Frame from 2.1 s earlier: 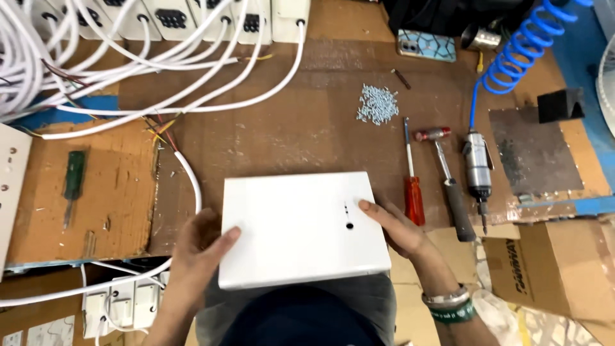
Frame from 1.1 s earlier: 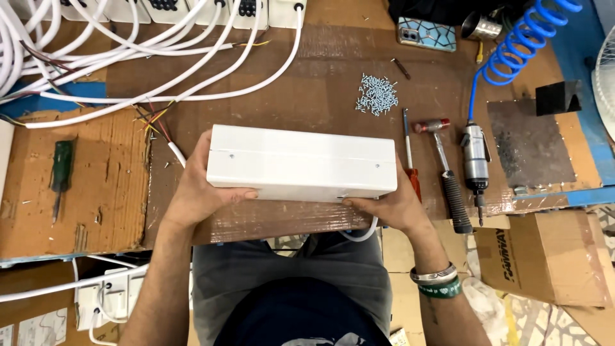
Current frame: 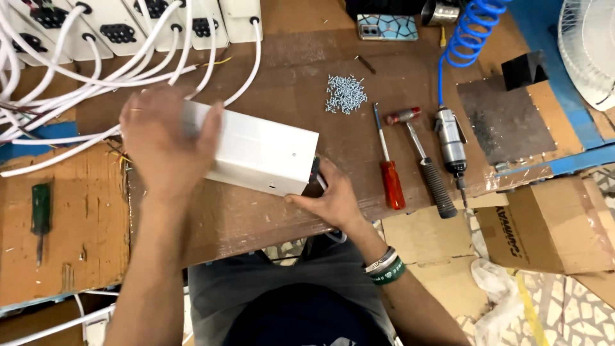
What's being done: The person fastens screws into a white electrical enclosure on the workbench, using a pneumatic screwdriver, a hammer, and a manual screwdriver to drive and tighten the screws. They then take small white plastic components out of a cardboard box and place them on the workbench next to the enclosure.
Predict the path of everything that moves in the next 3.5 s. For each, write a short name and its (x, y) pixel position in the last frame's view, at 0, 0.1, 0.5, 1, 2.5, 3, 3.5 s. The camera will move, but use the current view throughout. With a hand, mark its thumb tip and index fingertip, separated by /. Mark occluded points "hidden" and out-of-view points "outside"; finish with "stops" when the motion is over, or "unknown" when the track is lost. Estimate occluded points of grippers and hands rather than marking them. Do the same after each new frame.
white electrical enclosure: (245, 147) (239, 144) (233, 149) (240, 156) (289, 169) hidden hidden
small grey metal piece: (190, 120) (192, 123) (190, 129) (187, 133) hidden hidden hidden
left hand: (208, 106)/(183, 91) (206, 103)/(193, 100) (202, 110)/(195, 105) (195, 120)/(189, 111) (298, 172)/(296, 139) unknown
right hand: (286, 200)/(304, 155) (288, 199)/(306, 156) (288, 199)/(300, 160) (287, 203)/(298, 171) (289, 203)/(305, 162) unknown

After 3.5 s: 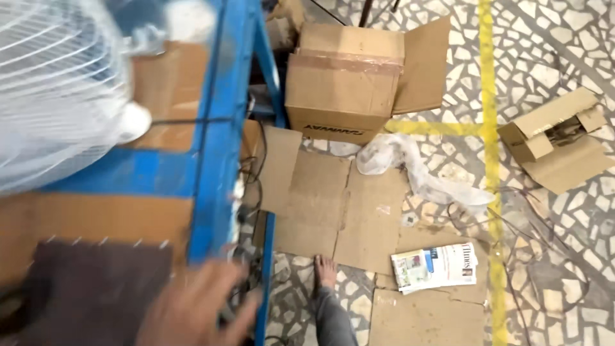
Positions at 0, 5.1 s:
left hand: (236, 310)/(222, 283) outside

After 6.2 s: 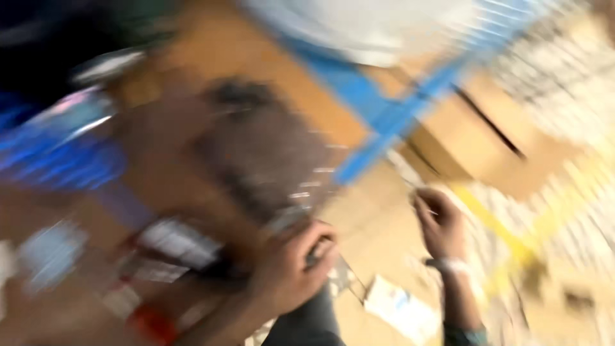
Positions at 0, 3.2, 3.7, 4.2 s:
right hand: (414, 199)/(414, 193) (565, 186)/(584, 186) (590, 192)/(595, 195) (514, 164)/(513, 159)

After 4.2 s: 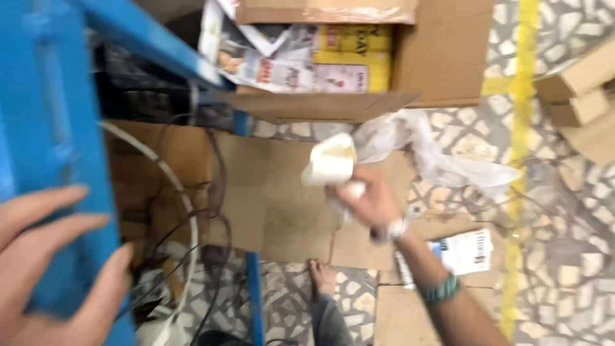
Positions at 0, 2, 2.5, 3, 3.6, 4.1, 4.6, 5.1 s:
bunch of white plastic covers: (332, 165) outside outside stops
right hand: (335, 180)/(337, 169) outside outside outside outside outside outside outside

